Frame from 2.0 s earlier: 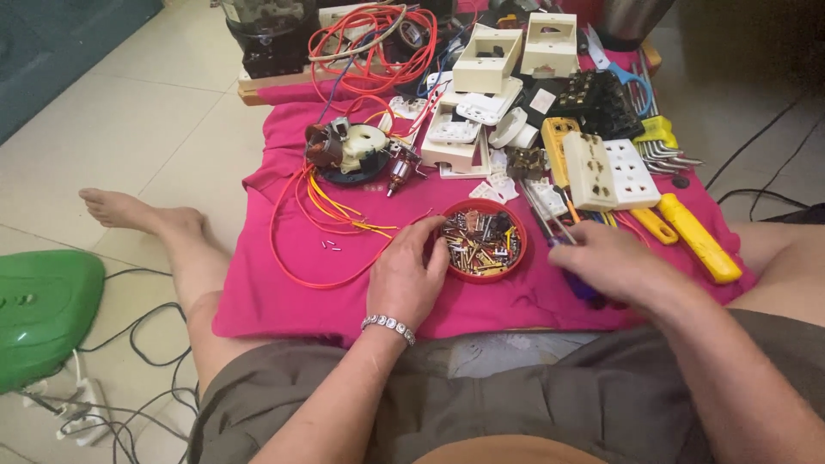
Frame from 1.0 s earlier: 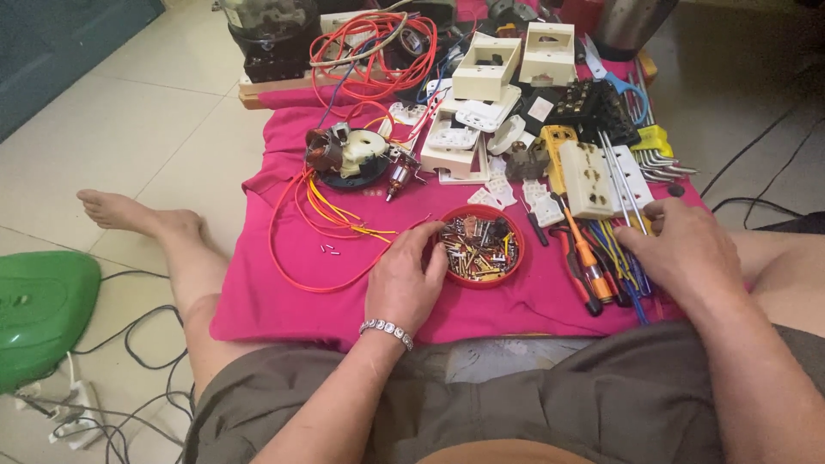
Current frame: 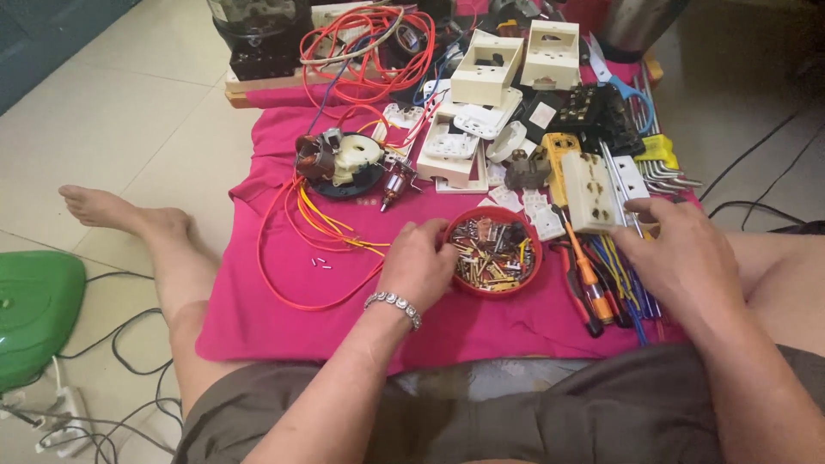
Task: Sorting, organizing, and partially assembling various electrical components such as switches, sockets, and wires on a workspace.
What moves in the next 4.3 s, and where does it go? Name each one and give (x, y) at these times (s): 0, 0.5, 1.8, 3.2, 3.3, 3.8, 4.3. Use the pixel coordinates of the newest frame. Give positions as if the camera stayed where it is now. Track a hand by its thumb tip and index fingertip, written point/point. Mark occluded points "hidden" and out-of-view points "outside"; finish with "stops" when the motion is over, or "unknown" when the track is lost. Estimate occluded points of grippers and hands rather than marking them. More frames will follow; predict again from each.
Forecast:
small white plastic socket inserts: (501, 200) (491, 206) (555, 142) (551, 149) stops
gray switch module: (527, 170) (527, 170) (527, 170) (542, 116) stops
left hand: (445, 248)/(447, 233) (436, 272)/(441, 250) (433, 267)/(431, 251) (437, 265)/(434, 249) (440, 263)/(434, 249) (437, 236)/(436, 229) (442, 209)/(441, 208)
right hand: (617, 230)/(636, 208) (495, 224)/(501, 213) (549, 159)/(573, 157) (558, 125)/(572, 104) (561, 129)/(578, 111) (562, 180)/(570, 172) (563, 176)/(568, 170)

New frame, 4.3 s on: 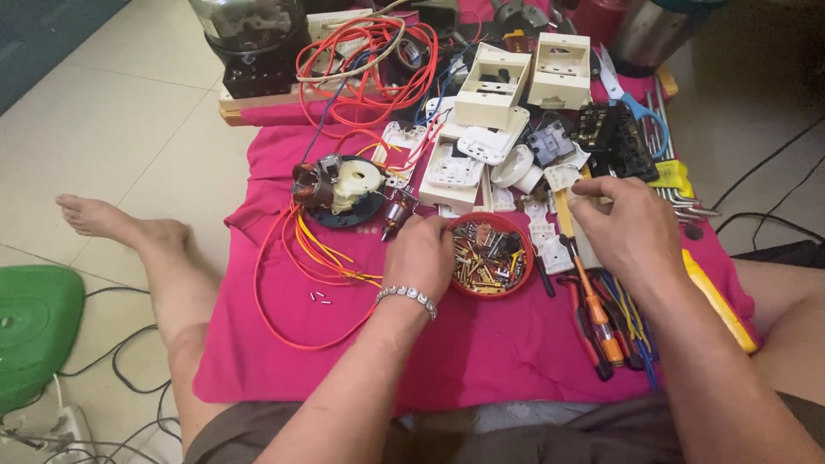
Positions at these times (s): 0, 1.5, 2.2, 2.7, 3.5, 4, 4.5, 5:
white cleaning wipe: hidden outside outside outside (561, 197) (548, 218) (547, 232) (562, 236)
left hand: (445, 235)/(444, 232) (579, 116)/(582, 92) (578, 109)/(583, 86) (585, 115)/(590, 93) (541, 204)/(542, 205) (541, 224)/(538, 227) (535, 233)/(528, 224) (487, 204)/(464, 180)
right hand: (576, 204)/(580, 195) (668, 17)/(693, 6) outside outside (582, 198)/(576, 196) (553, 243)/(557, 214) (559, 234)/(558, 216) (569, 240)/(570, 224)

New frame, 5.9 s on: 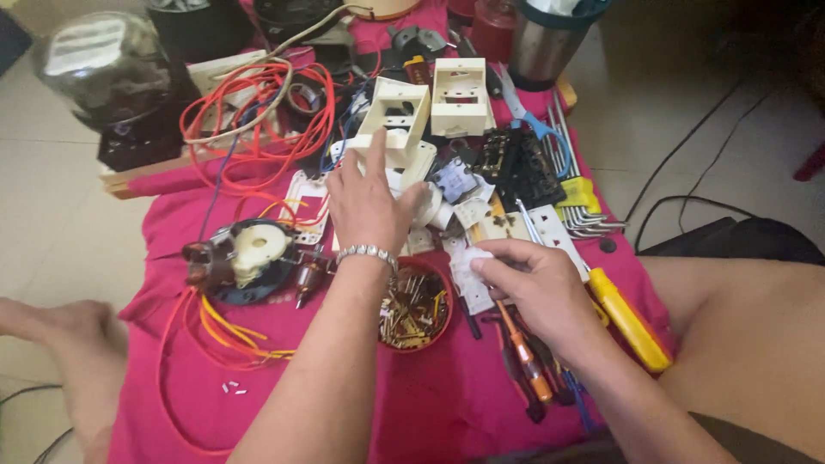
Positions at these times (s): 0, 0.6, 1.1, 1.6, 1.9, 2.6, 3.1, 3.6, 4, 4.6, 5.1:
white cleaning wipe: (474, 262) (495, 261) hidden hidden hidden hidden (481, 262) (479, 313) (438, 327) (447, 320) (459, 310)
cream plastic socket mounting box: (393, 120) (376, 106) (311, 248) (279, 302) (265, 329) (335, 388) (416, 409) (423, 378) stops
red bowl of screws: (410, 305) (410, 305) (406, 293) (411, 275) (422, 307) (366, 306) (372, 316) stops
left hand: (422, 188)/(381, 132) (391, 152)/(352, 117) (348, 299)/(294, 256) (326, 347)/(269, 304) (306, 374)/(253, 336) (351, 441)/(312, 383) (388, 444)/(379, 392) (414, 410)/(374, 342) (414, 399)/(385, 349) stops
right hand: (480, 267)/(481, 252) (493, 268)/(487, 253) (465, 270)/(479, 267) (480, 251)/(488, 252) (488, 266)/(499, 290) (423, 271)/(436, 281) (485, 261)/(471, 251) (489, 316)/(489, 290) (446, 339)/(450, 329) (458, 326)/(465, 322) (467, 313)/(477, 309)

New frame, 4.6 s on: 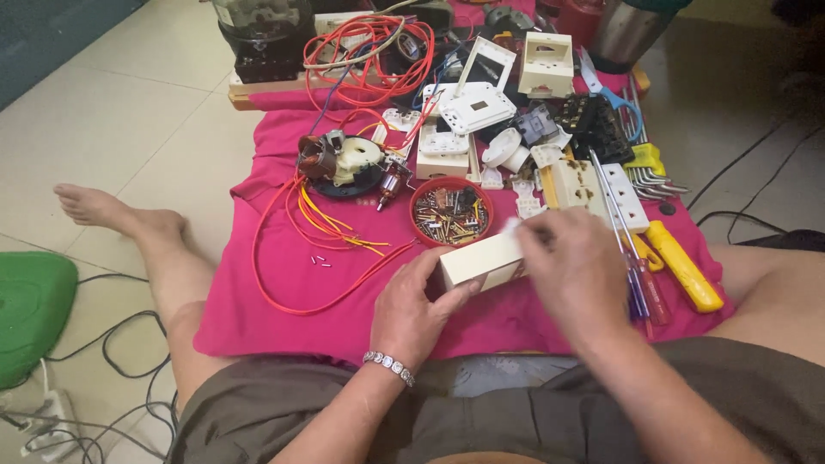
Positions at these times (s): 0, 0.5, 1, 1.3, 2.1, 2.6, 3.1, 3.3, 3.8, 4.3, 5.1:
white cleaning wipe: (513, 228) (525, 222) (499, 228) (501, 232) (479, 249) (492, 239) (505, 229) (493, 234) (535, 218) (452, 250) (449, 266)
cream plastic socket mounting box: (490, 259) (493, 258) (488, 259) (487, 259) (489, 254) (490, 256) (491, 249) (490, 249) (499, 251) (494, 236) (494, 235)
left hand: (476, 291)/(454, 256) (477, 291)/(455, 255) (475, 290)/(453, 254) (475, 290)/(455, 254) (472, 287)/(452, 252) (474, 284)/(452, 238) (478, 294)/(464, 230) (478, 292)/(466, 230) (480, 297)/(474, 232) (476, 292)/(456, 229) (484, 305)/(461, 227)
right hand: (524, 233)/(528, 233) (533, 224)/(540, 225) (511, 234)/(516, 234) (511, 241)/(514, 239) (487, 257)/(484, 247) (533, 236)/(528, 224) (515, 241)/(506, 221) (503, 244)/(494, 226) (546, 223)/(538, 213) (466, 259)/(457, 246) (461, 273)/(452, 265)

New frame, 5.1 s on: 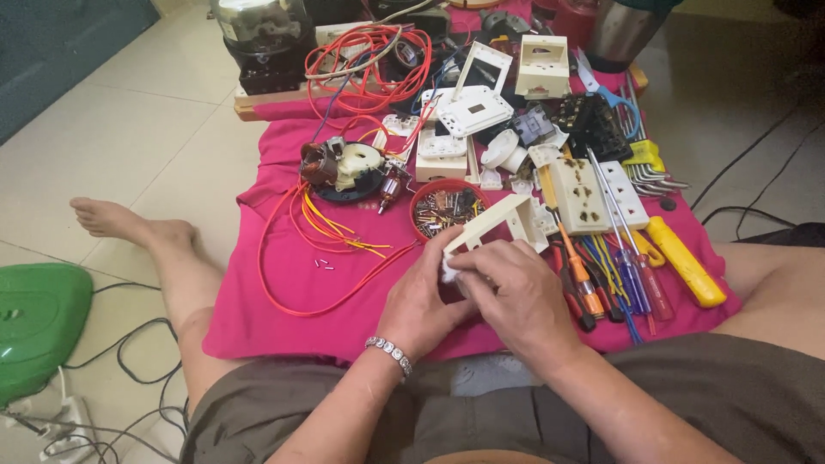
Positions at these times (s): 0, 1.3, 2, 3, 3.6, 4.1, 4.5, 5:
white cleaning wipe: (449, 268) (447, 266) hidden hidden hidden (490, 283) (494, 277) (450, 268)
right hand: (461, 275)/(451, 267) (455, 278)/(458, 271) (477, 272)/(478, 262) (469, 253)/(474, 247) (476, 265)/(483, 259) (493, 288)/(494, 279) (494, 281)/(497, 273) (453, 281)/(455, 272)

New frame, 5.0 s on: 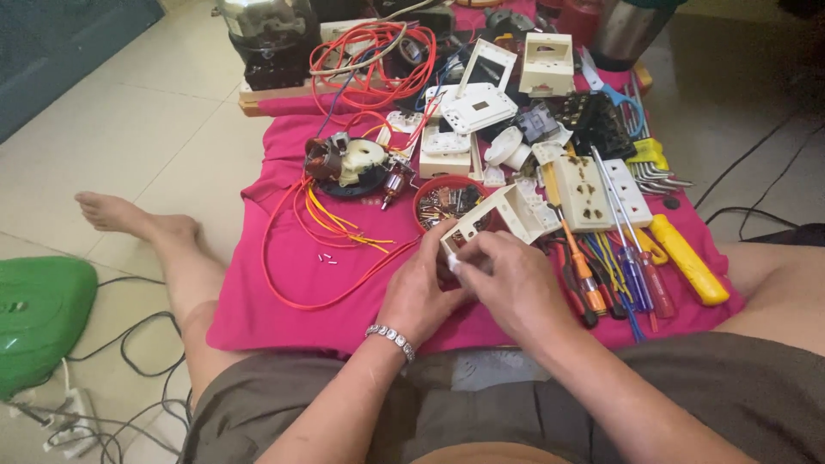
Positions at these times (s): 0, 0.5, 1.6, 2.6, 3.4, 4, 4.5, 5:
white cleaning wipe: (454, 260) (443, 241) (468, 238) (523, 260) (510, 252) (490, 270) (508, 222) (516, 232)
right hand: (457, 273)/(459, 265) (446, 249)/(448, 241) (472, 240)/(471, 232) (531, 262)/(536, 255) (518, 253)/(521, 250) (499, 272)/(500, 265) (513, 219)/(519, 215) (522, 230)/(527, 225)

